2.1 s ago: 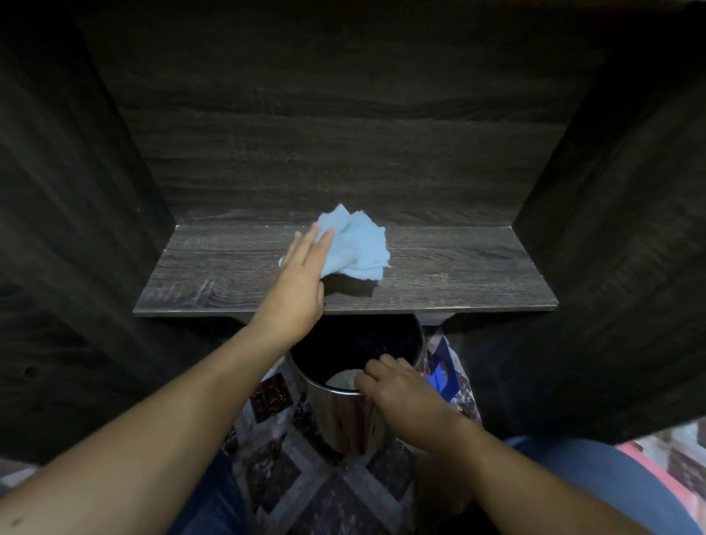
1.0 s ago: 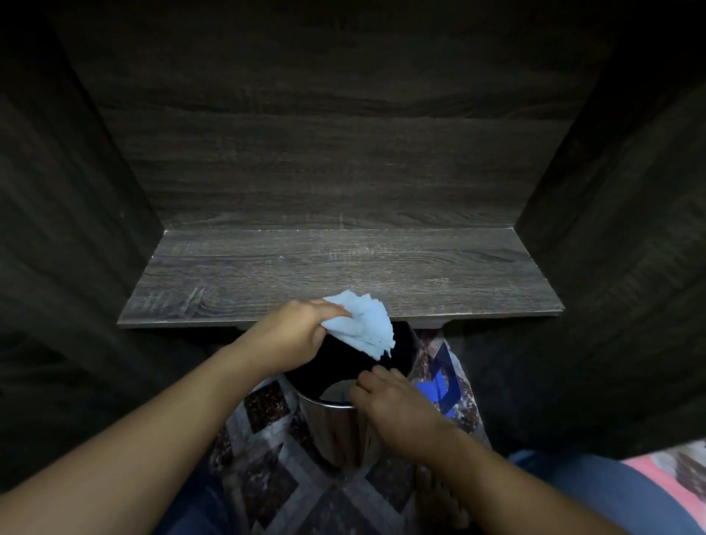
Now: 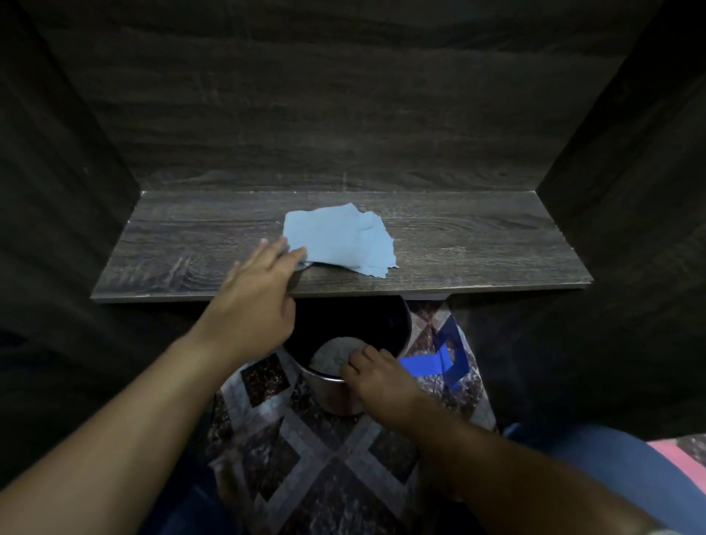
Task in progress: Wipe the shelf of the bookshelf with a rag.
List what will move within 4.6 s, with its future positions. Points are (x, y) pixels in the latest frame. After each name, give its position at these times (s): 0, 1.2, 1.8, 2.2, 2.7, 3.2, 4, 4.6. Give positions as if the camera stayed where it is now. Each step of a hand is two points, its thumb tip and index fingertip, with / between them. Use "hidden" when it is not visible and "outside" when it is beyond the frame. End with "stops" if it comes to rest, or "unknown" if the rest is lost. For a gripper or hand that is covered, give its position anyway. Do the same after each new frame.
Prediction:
light blue rag: (339, 237) (325, 236) (331, 250) (330, 247) (486, 193) (483, 208) (456, 191) (452, 189)
shiny metal trash bin: (344, 350) (341, 335) (347, 343) (350, 342) (380, 363) (387, 346) (388, 341) (354, 348)
left hand: (282, 294)/(300, 239) (277, 269)/(280, 240) (328, 426)/(333, 388) (334, 383)/(333, 389) (351, 380)/(362, 383) (345, 385)/(371, 366) (344, 366)/(370, 347) (307, 381)/(328, 355)
right hand: (361, 387)/(355, 383) (329, 268)/(321, 220) (330, 275)/(333, 237) (336, 258)/(335, 236) (492, 209)/(497, 172) (481, 234)/(493, 197) (444, 209)/(450, 184) (434, 207)/(448, 185)

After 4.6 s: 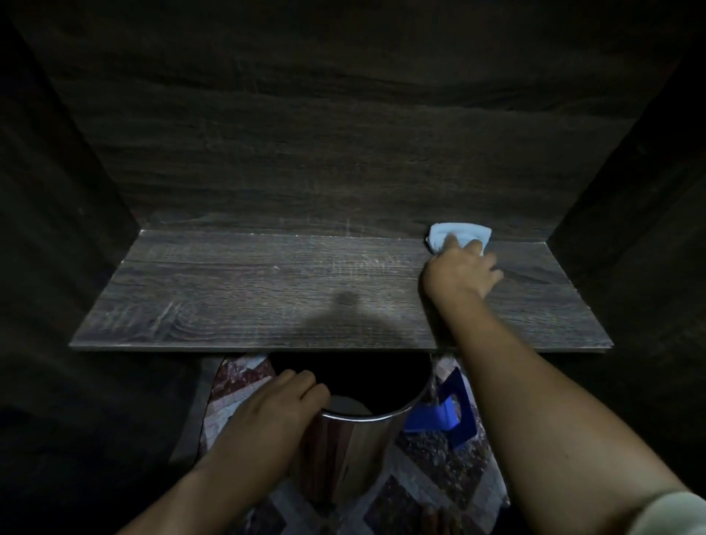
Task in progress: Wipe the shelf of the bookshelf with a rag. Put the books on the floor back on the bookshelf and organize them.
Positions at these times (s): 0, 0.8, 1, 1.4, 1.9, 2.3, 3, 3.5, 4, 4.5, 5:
light blue rag: (459, 238) (270, 287) (283, 343) (329, 314) (340, 342) (386, 312) (391, 314) (413, 366) hidden outside outside
shiny metal trash bin: (349, 415) (314, 431) (305, 445) (309, 451) (327, 443) (351, 404) (362, 379) stops
left hand: (295, 449)/(319, 421) (259, 459)/(271, 438) (251, 478)/(258, 462) (250, 473)/(265, 463) (281, 467)/(290, 463) (297, 452)/(320, 428) (355, 369)/(350, 341) (376, 363)/(386, 341) unknown
right hand: (440, 257)/(454, 234) (299, 306)/(267, 301) (317, 357)/(283, 355) (351, 351)/(349, 323) (372, 361)/(365, 338) (408, 333)/(394, 315) (430, 351)/(401, 323) (443, 380)/(408, 351) unknown

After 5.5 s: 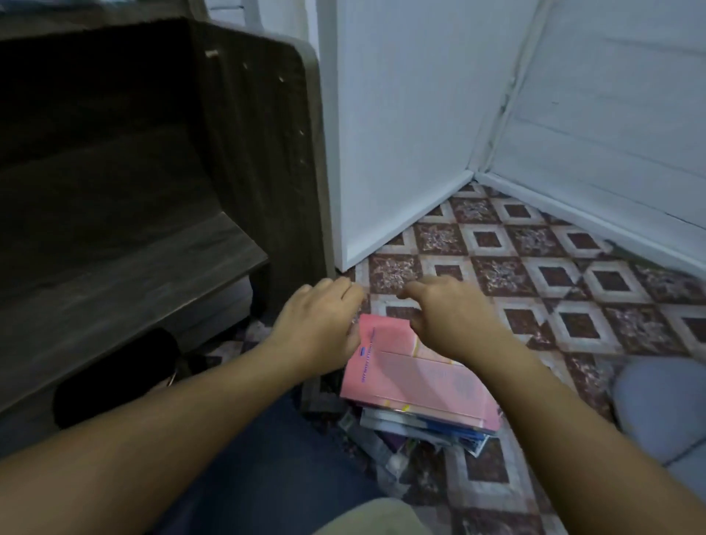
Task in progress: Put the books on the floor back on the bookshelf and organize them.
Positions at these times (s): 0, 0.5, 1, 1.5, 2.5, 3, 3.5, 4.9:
stack of pink and purple books: (419, 373) (422, 363) (419, 373) (419, 374) (416, 377) (293, 336) outside (5, 352)
left hand: (352, 330)/(352, 309) (396, 391)/(401, 357) (381, 411)/(400, 365) (387, 381)/(398, 359) (380, 362)/(387, 354) (238, 336)/(236, 307) outside outside
right hand: (415, 306)/(399, 288) (420, 405)/(420, 358) (432, 415)/(420, 378) (433, 421)/(421, 376) (439, 384)/(424, 362) (303, 323)/(291, 304) outside (79, 382)/(20, 368)

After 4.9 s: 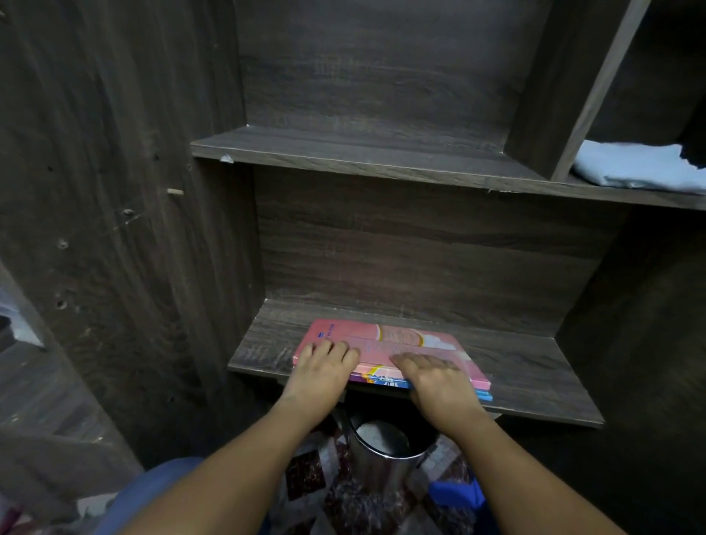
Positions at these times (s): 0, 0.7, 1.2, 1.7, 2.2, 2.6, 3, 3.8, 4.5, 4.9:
stack of pink and purple books: (386, 352) (385, 343) (381, 346) (379, 353) (379, 351) (381, 350) (382, 350) (382, 346) (384, 344) (365, 323)
left hand: (329, 386)/(347, 361) (342, 373)/(350, 342) (343, 400)/(346, 357) (344, 403)/(350, 362) (351, 393)/(350, 359) (351, 385)/(347, 361) (346, 385)/(350, 366) (344, 391)/(350, 371) (358, 390)/(348, 358) (358, 357)/(355, 317)
right hand: (420, 415)/(398, 375) (423, 372)/(409, 337) (413, 401)/(408, 351) (412, 418)/(409, 356) (414, 407)/(407, 356) (414, 400)/(408, 355) (420, 391)/(410, 362) (427, 399)/(417, 380) (445, 382)/(422, 342) (428, 338)/(417, 318)

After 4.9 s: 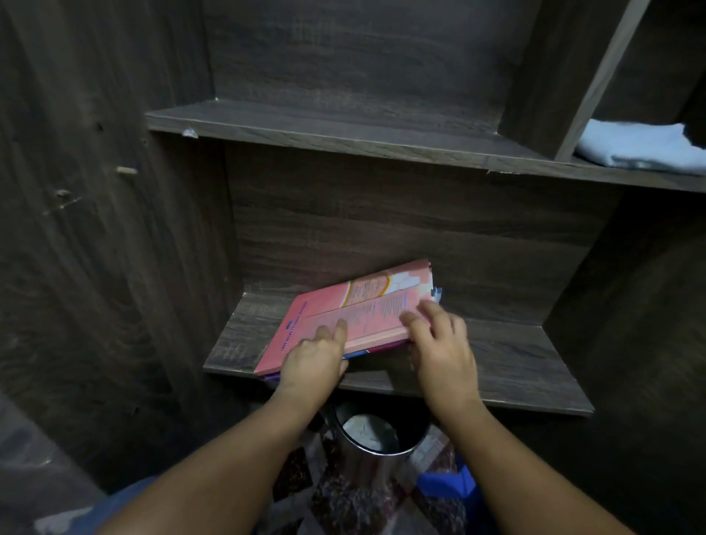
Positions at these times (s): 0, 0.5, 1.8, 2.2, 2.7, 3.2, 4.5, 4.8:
stack of pink and purple books: (351, 315) (318, 260) (217, 263) (227, 266) stops
left hand: (346, 354)/(341, 311) (304, 322)/(290, 294) (232, 317)/(205, 346) (327, 332)/(304, 338) outside/(647, 500) outside outside outside
right hand: (420, 332)/(408, 311) (392, 355)/(396, 322) (375, 368)/(377, 354) (437, 373)/(435, 347) outside outside outside outside

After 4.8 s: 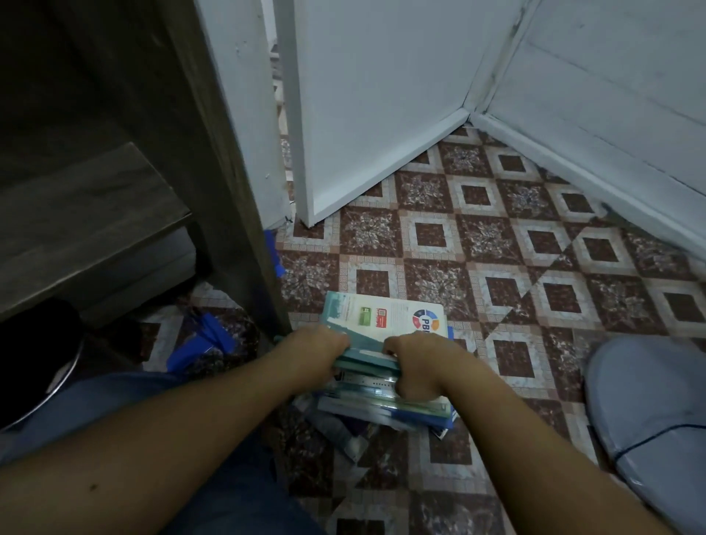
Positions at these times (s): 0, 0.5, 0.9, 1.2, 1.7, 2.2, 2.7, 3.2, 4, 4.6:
stack of teal and green books: (366, 355) (284, 397) outside hidden outside outside outside outside outside outside
left hand: (337, 365)/(345, 347) (241, 358)/(239, 343) outside outside outside outside outside outside outside unknown
right hand: (400, 380)/(387, 359) (333, 349)/(320, 332) (34, 297)/(6, 264) outside outside outside outside outside outside outside

